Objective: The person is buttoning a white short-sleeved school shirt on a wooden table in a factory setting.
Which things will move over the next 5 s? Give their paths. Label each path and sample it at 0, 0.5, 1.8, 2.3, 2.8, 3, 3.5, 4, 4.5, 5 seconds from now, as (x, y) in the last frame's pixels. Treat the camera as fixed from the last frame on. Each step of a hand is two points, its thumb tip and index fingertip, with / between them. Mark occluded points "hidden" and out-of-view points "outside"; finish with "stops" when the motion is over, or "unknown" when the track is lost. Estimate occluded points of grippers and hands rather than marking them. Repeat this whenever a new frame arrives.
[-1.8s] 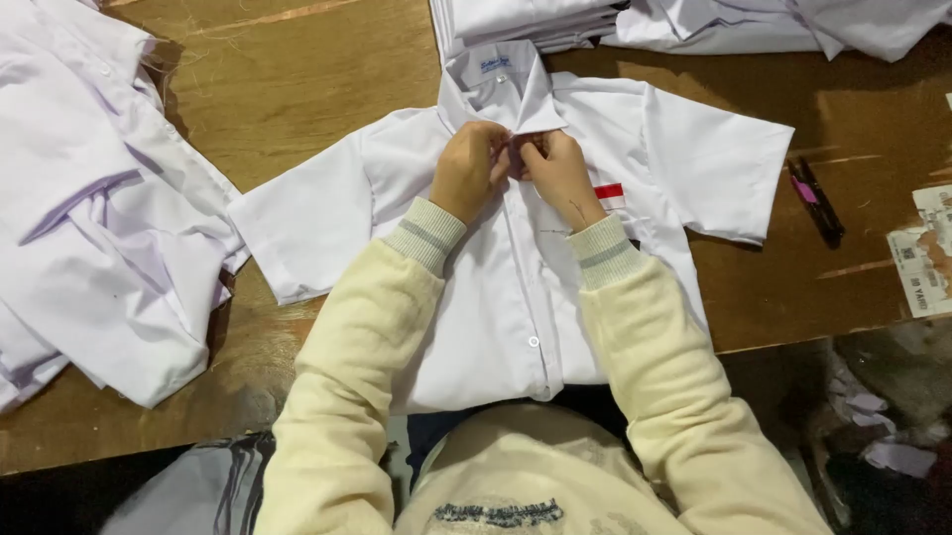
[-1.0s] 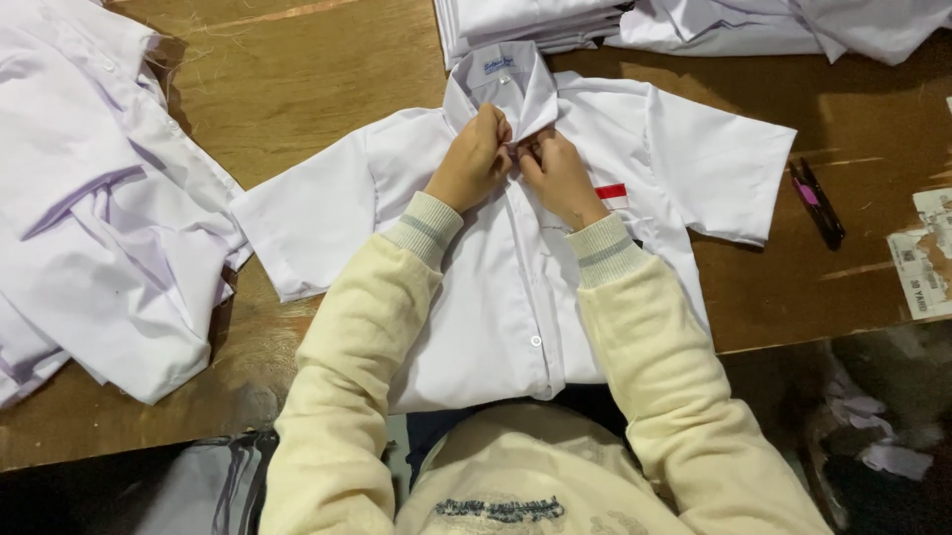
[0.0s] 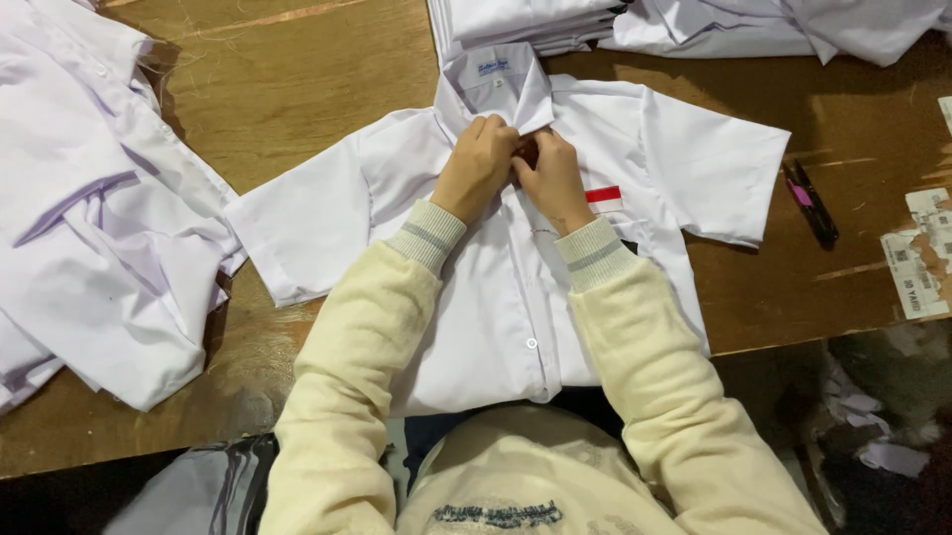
left hand: (509, 144)/(510, 142) (496, 142)/(481, 121) (478, 122)/(473, 125) (442, 93)/(450, 92) (455, 98)/(458, 102) (463, 102)/(451, 97) (447, 85)/(442, 56) (468, 80)/(452, 85) (463, 63)/(440, 82) (464, 76)/(450, 62)
right hand: (515, 158)/(522, 148) (515, 154)/(515, 148) (539, 145)/(537, 149) (512, 134)/(516, 117) (491, 137)/(503, 142) (498, 137)/(512, 144) (537, 73)/(532, 75) (558, 62)/(564, 66) (546, 76)/(543, 55) (534, 58)/(557, 67)

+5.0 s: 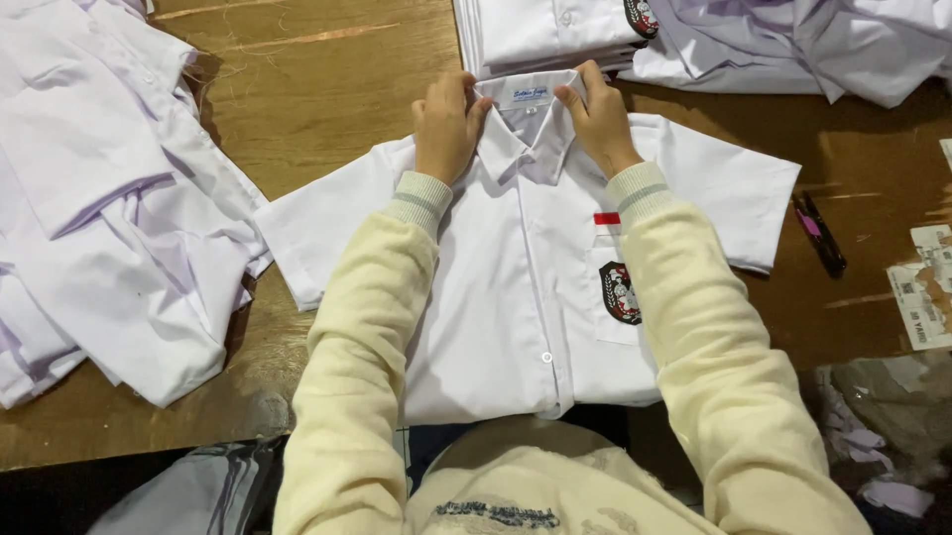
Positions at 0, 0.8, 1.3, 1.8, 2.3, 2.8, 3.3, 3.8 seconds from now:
left hand: (488, 98)/(476, 84) (557, 142)/(531, 145) (491, 87)/(472, 110) (471, 111)/(458, 125) (409, 76)/(410, 27) (514, 152)/(525, 134) (523, 141)/(530, 143) (550, 130)/(526, 142)
right hand: (556, 84)/(576, 94) (584, 79)/(591, 98) (597, 78)/(595, 83) (611, 75)/(608, 104) (611, 58)/(630, 39) (523, 293)/(563, 288) (531, 291)/(554, 300) (555, 300)/(555, 316)

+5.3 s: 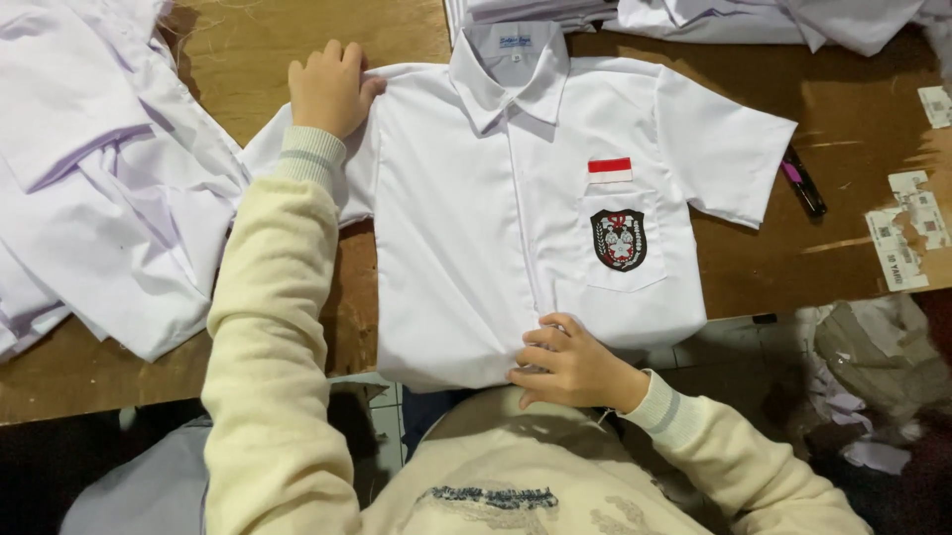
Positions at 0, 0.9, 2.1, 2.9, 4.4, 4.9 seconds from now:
left hand: (381, 80)/(358, 68) (490, 124)/(499, 74) (538, 50)/(541, 44) outside/(434, 13) (220, 136)/(191, 106) (383, 166)/(359, 119)
right hand: (511, 407)/(519, 375) (499, 331)/(502, 253) (724, 85)/(767, 122) (660, 55)/(670, 47) (469, 48)/(486, 55) (468, 47)/(485, 52)

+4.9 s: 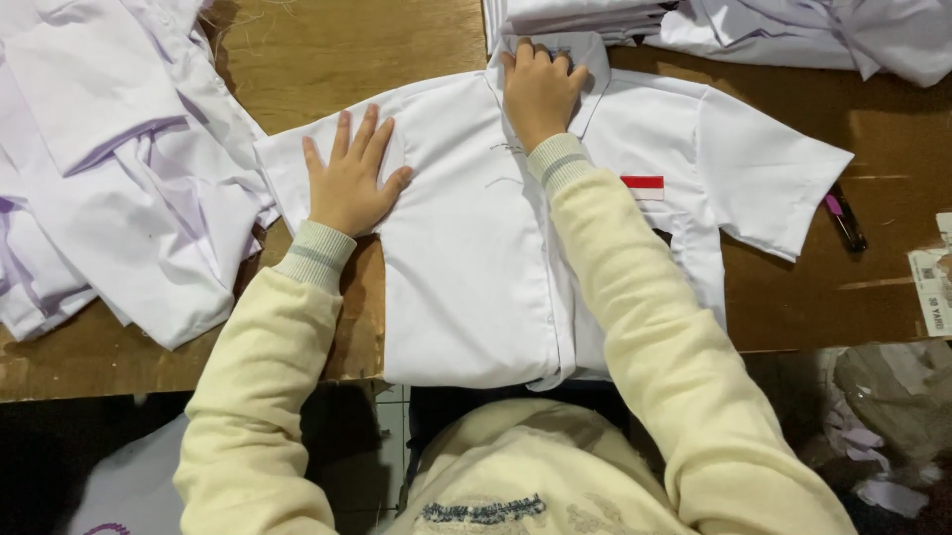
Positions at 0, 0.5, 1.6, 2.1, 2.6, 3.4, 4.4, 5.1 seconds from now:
white short-sleeved school shirt: (541, 233) (544, 230) (537, 173) (536, 176) (539, 177) (539, 181) (539, 185) (539, 189)
left hand: (410, 169)/(389, 120) (398, 144)/(376, 111) outside (535, 151)/(536, 119) (519, 150)/(527, 110) (418, 391)/(390, 405) (421, 438)/(409, 441) (520, 123)/(516, 119)
right hand: (505, 53)/(521, 58) (525, 45)/(542, 38) unknown

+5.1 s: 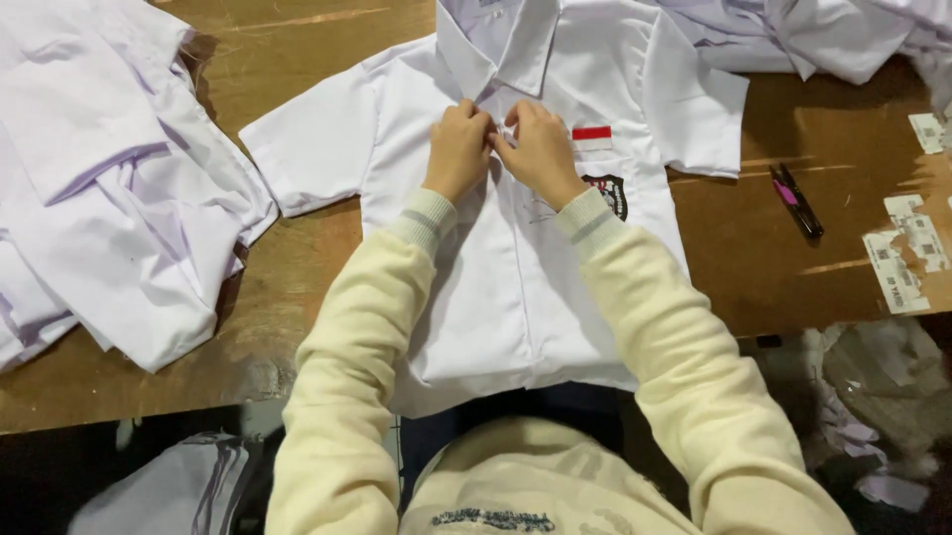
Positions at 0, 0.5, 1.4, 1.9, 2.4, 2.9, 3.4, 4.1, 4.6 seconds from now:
left hand: (490, 139)/(486, 135) (504, 143)/(499, 138) (506, 136)/(503, 135) stops
right hand: (494, 139)/(511, 125) (524, 133)/(525, 131) (519, 128)/(518, 121) (514, 141)/(517, 126) (517, 134)/(522, 125) (519, 140)/(530, 127) (520, 136)/(534, 114) (519, 136)/(532, 114) (519, 136)/(527, 113)

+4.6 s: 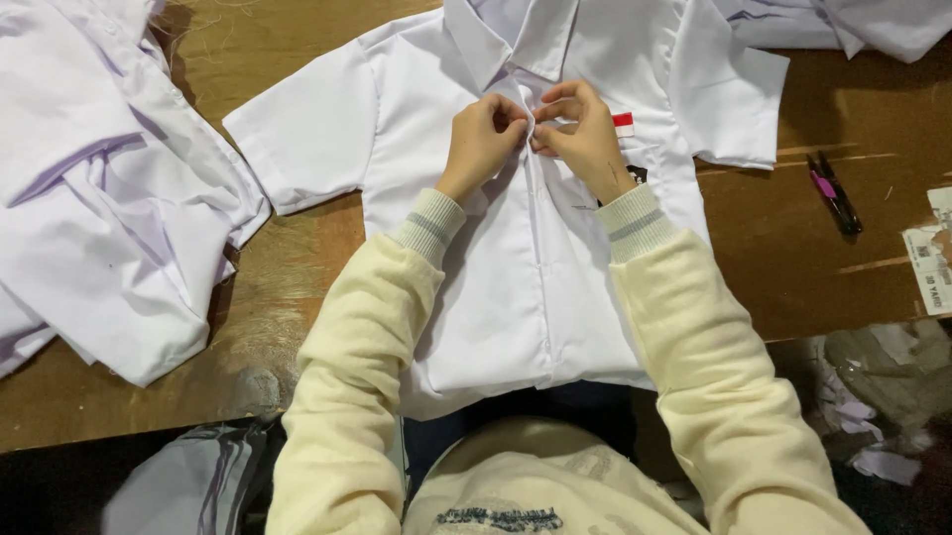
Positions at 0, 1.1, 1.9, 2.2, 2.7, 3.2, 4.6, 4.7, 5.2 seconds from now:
left hand: (519, 125)/(519, 126) (519, 123)/(515, 123) (533, 123)/(505, 115) (524, 127)/(502, 117) (521, 123)/(502, 119) (520, 125)/(502, 118) (536, 143)/(528, 118) (533, 140)/(527, 117) (520, 136)/(526, 120)
right hand: (538, 130)/(548, 104) (532, 123)/(544, 115) (534, 126)/(550, 117) (531, 129)/(548, 121) stops

